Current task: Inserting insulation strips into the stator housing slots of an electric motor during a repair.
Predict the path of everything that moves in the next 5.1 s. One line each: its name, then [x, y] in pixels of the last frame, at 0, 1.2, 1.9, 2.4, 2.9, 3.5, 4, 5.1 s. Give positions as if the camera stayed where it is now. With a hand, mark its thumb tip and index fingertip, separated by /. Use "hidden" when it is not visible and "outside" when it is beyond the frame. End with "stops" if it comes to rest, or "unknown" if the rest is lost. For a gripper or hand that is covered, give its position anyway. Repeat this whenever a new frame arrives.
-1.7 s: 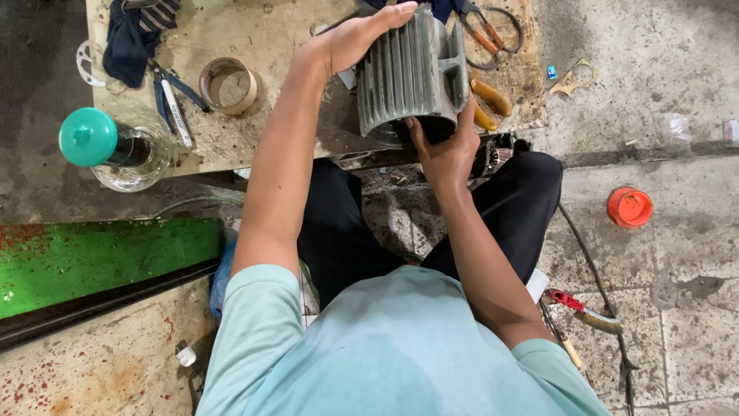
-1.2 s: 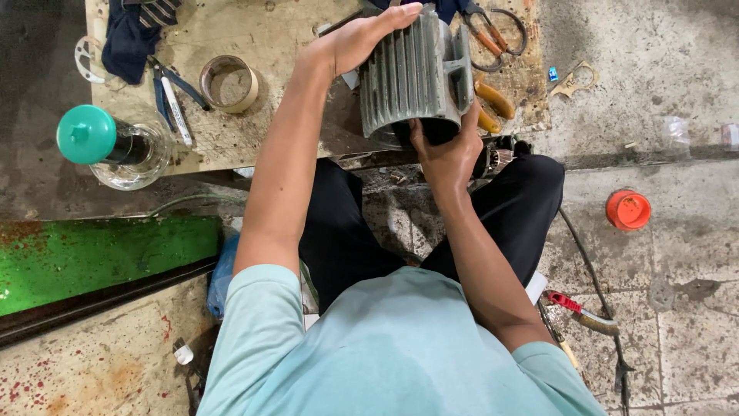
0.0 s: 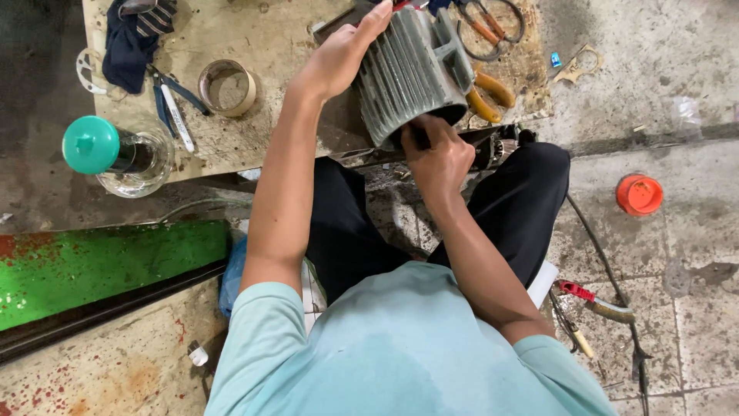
grey finned motor stator housing: [410, 76] [403, 78] [403, 77] [391, 108] stops
yellow-handled long-nose pliers: [485, 89] [485, 89] [485, 89] [477, 92] [506, 103] [463, 177] [462, 184] [461, 177]
white insulation strip: hidden hidden hidden hidden hidden [360, 171] [422, 172] [424, 165]
left hand: [376, 19]/[391, 4] [371, 15]/[380, 3] [351, 31]/[353, 5] [322, 57]/[323, 36] [345, 126]/[326, 81] [353, 161]/[354, 163] [411, 180]/[412, 163] [417, 167]/[420, 159]
right hand: [412, 133]/[420, 116] [410, 131]/[412, 117] [410, 133]/[416, 115] [461, 113]/[477, 70] [508, 121]/[522, 90] [443, 173]/[441, 152] [424, 180]/[424, 179] [427, 163]/[428, 162]

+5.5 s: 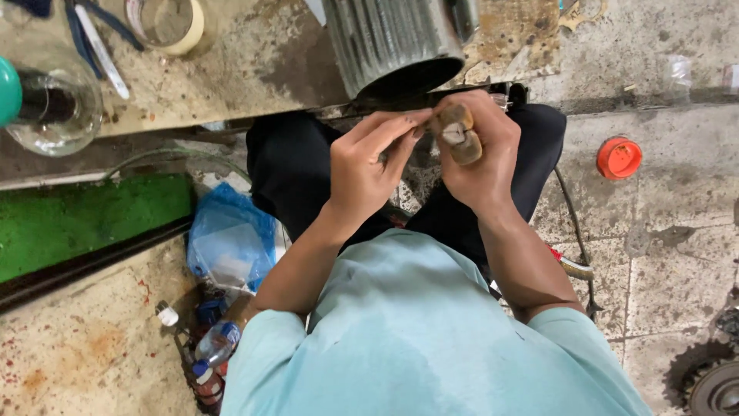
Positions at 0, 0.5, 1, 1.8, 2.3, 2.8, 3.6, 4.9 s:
yellow-handled long-nose pliers: [460, 133] [463, 142] [455, 145] [434, 157] [447, 144] [479, 138] [474, 152] [459, 153]
white insulation strip: [427, 121] [421, 120] [415, 120] [408, 126] [416, 116] [418, 127] [429, 134] hidden
left hand: [420, 128]/[427, 119] [418, 133]/[420, 119] [413, 128]/[419, 125] [406, 134]/[404, 118] [413, 126]/[408, 104] [420, 133]/[406, 90] [423, 139]/[427, 128] [413, 127]/[418, 122]
right hand: [440, 106]/[437, 118] [430, 122]/[432, 123] [416, 139]/[423, 136] [417, 174]/[409, 156] [418, 146]/[412, 139] [433, 133]/[439, 130] [432, 138]/[438, 133] [426, 129]/[433, 130]

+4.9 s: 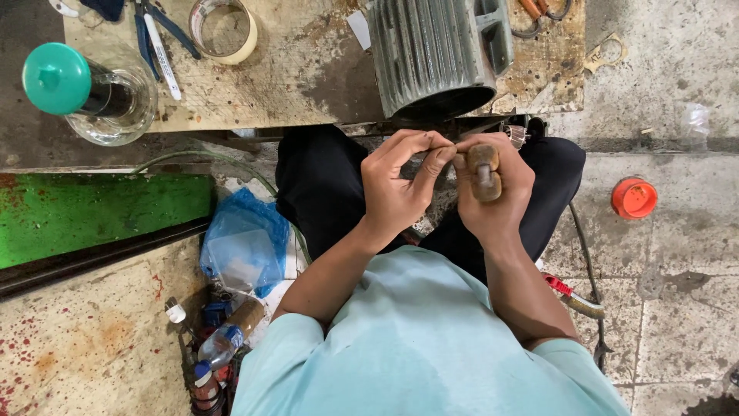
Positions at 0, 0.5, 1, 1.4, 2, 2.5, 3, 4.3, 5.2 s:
yellow-handled long-nose pliers: [485, 172] [486, 171] [504, 166] [485, 171] [484, 168] [471, 165] [467, 166] [535, 56] [535, 56]
white insulation strip: hidden hidden [452, 149] [449, 144] [444, 137] [448, 132] [448, 137] [459, 155] [470, 164]
left hand: [445, 145]/[449, 141] [446, 145]/[449, 146] [447, 143]/[452, 141] [449, 142]/[455, 139] [437, 138]/[439, 122] [439, 137]/[442, 116] [446, 141]/[448, 123] [460, 161]/[459, 125] [465, 169]/[470, 155]
right hand: [456, 147]/[462, 150] [459, 153]/[458, 156] [452, 155]/[457, 147] [452, 156]/[459, 161] [456, 168]/[446, 145] [448, 176]/[441, 146] [436, 170]/[436, 157] [460, 171]/[450, 167] [475, 157]/[479, 155]

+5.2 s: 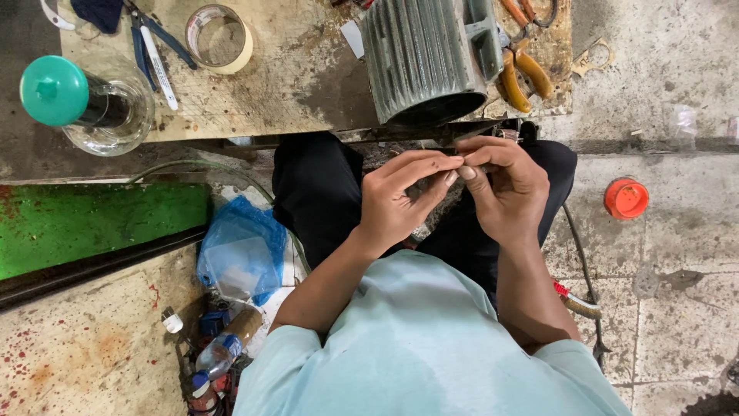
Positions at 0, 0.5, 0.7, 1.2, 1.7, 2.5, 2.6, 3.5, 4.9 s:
white insulation strip: [458, 169] [454, 169] [453, 161] hidden hidden [457, 148] hidden hidden [442, 165]
left hand: [454, 174]/[458, 160] [449, 171]/[454, 157] [451, 169]/[451, 151] [449, 166]/[462, 155] [455, 149]/[465, 142] [454, 154]/[457, 136] [452, 149]/[455, 134] [445, 152]/[448, 135] [443, 175]/[439, 151]
right hand: [464, 162]/[467, 160] [462, 157]/[467, 156] [458, 154]/[464, 144] [468, 148]/[460, 145] [470, 135]/[460, 132] [461, 141]/[468, 136] [464, 138]/[467, 137] [462, 135]/[451, 126] [437, 176]/[444, 150]

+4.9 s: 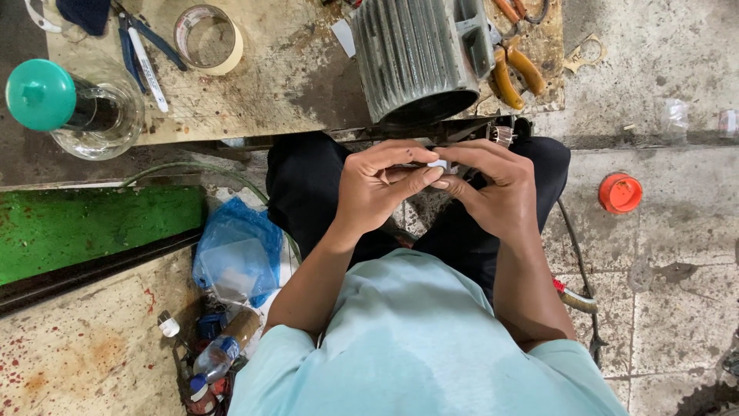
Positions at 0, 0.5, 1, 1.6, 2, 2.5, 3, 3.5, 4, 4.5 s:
grey finned motor stator housing: [419, 58] [419, 58] [429, 52] [434, 52] [434, 52] [438, 50] [448, 52] [445, 46] [442, 54] [429, 47]
left hand: [438, 175]/[434, 151] [424, 159]/[428, 151] [450, 10]/outside [434, 5]/outside [432, 11]/outside [436, 11]/outside [443, 10]/outside [439, 12]/outside [439, 15]/outside outside
right hand: [433, 176]/[439, 150] [439, 170]/[444, 155] [415, 109]/[420, 95] [419, 106]/[428, 89] [416, 103]/[428, 91] [414, 119]/[426, 108] [422, 121]/[430, 102] [425, 115]/[437, 96] [426, 110]/[440, 77] [424, 106]/[440, 96]

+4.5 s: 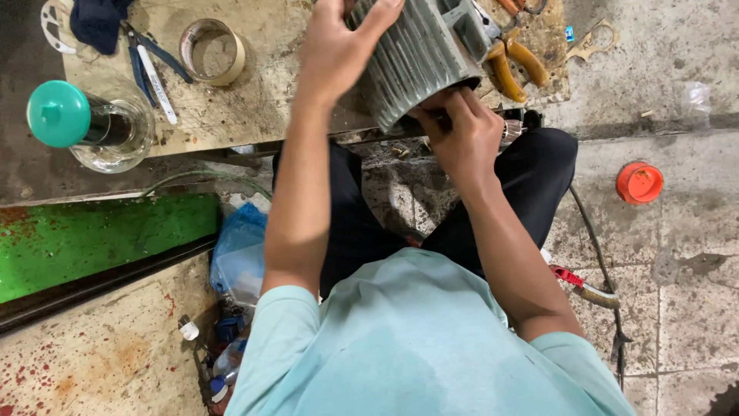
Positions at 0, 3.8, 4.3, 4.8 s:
grey finned motor stator housing: [418, 55] [404, 61] [422, 54] [419, 46]
left hand: [402, 7]/outside outside [408, 106]/[385, 36] outside
right hand: [419, 112]/[434, 102] [457, 112]/[466, 103] [410, 100]/[493, 42] [476, 73]/[527, 38]

